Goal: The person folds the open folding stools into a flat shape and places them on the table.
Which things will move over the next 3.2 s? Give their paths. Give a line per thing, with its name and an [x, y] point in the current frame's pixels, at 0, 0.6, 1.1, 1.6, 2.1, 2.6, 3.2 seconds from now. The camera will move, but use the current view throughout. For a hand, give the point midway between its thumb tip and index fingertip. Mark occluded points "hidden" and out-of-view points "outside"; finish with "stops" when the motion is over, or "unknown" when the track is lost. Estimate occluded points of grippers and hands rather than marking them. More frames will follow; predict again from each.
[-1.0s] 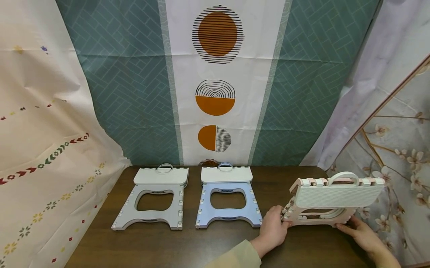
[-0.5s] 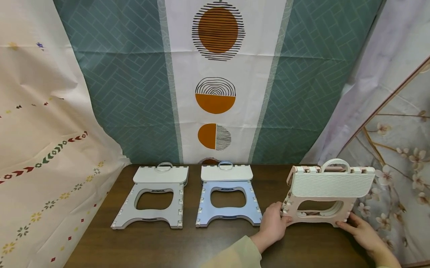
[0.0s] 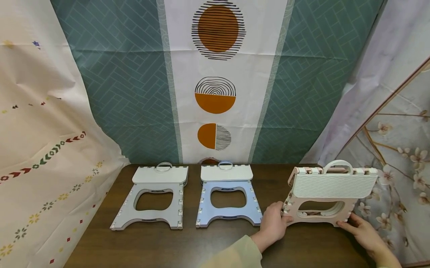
pink folding stool: [326, 197] [321, 193] [310, 193] [307, 198] [304, 200] stops
right hand: [336, 218] [339, 215] [340, 216] [343, 219] [343, 218] [344, 223] [344, 228]

